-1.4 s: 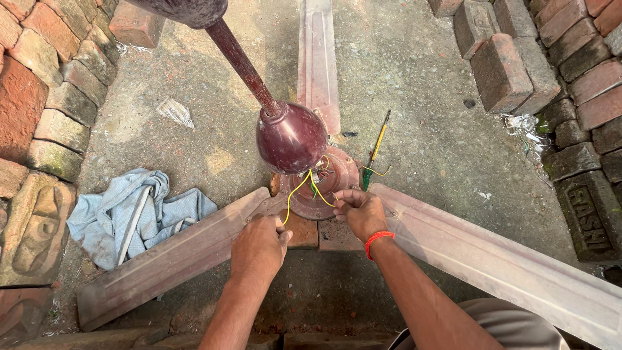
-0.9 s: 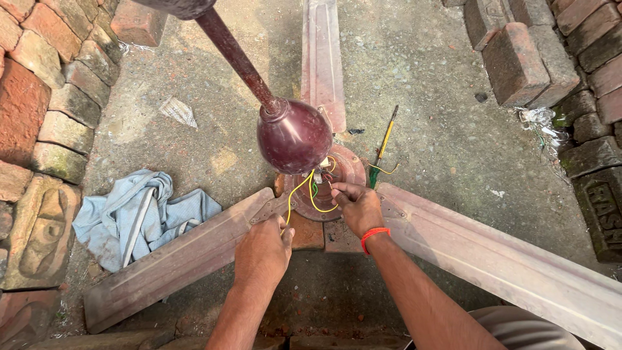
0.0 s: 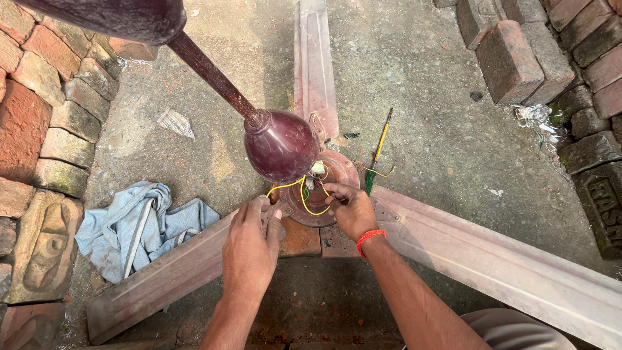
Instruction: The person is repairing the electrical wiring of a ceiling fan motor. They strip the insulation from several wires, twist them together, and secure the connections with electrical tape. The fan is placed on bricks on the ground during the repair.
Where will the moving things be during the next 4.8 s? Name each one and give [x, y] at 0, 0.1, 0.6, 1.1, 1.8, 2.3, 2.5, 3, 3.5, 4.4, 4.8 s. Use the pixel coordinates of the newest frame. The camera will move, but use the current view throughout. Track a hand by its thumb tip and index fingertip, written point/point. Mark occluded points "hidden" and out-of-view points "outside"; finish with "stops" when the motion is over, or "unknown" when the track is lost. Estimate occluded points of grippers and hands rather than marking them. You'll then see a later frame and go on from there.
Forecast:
yellow wire: [283, 186] [284, 185] [261, 186] [261, 186] [261, 186] [261, 186] [261, 186] [261, 186] [253, 198] [298, 193] [295, 192]
yellow wire: [306, 207] [307, 206] [308, 206] [321, 211] [309, 200] [319, 210] stops
left hand: [279, 212]/[264, 198] [282, 215]/[266, 199] [290, 210]/[284, 191] [316, 202]/[301, 168] [317, 200]/[297, 165] [316, 199]/[295, 163] [312, 197]/[299, 176] [305, 194]/[295, 162] [304, 193]/[293, 164] [300, 218]/[299, 201] [294, 214]/[295, 203]
right hand: [328, 203]/[323, 190] [328, 200]/[323, 190] [332, 190]/[330, 187] [334, 192]/[329, 184] [335, 181]/[324, 158] [330, 184]/[321, 183] [329, 194]/[322, 199] [342, 187]/[338, 180] [342, 193]/[323, 181] [345, 189]/[330, 185] [341, 192]/[324, 177]

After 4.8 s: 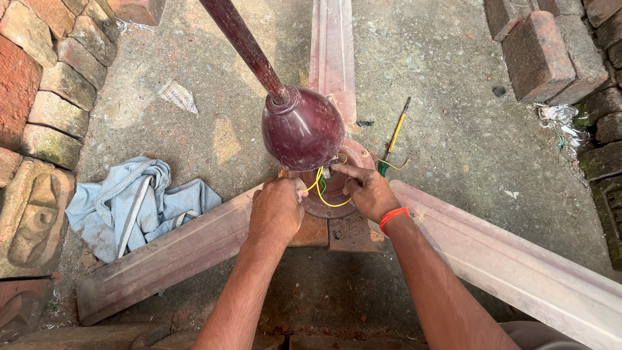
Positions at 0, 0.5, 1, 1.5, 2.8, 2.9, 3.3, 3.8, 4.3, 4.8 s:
maroon ceiling fan: [327, 172] [325, 173] [325, 174] [325, 174] [322, 217] [326, 218] [328, 215] [321, 211] stops
yellow wire: [313, 186] [308, 189] [303, 186] [304, 189] [262, 258] stops
yellow wire: [328, 203] [338, 193] [325, 199] [329, 199] hidden hidden hidden hidden hidden hidden
left hand: [302, 207]/[304, 195] [304, 198]/[308, 193] [305, 193]/[307, 187] [307, 193]/[301, 184] [295, 254]/[292, 219] [294, 254]/[292, 214] [284, 255]/[282, 209] [277, 247]/[273, 204] [264, 243]/[253, 193] [259, 241]/[240, 184]
right hand: [352, 186]/[335, 169] [360, 176]/[345, 164] [352, 200]/[323, 176] [349, 188]/[332, 172] [355, 248]/[339, 224] [358, 253]/[342, 226] [366, 256]/[350, 223] [358, 252]/[348, 215] [369, 243]/[358, 199] [365, 245]/[359, 196]

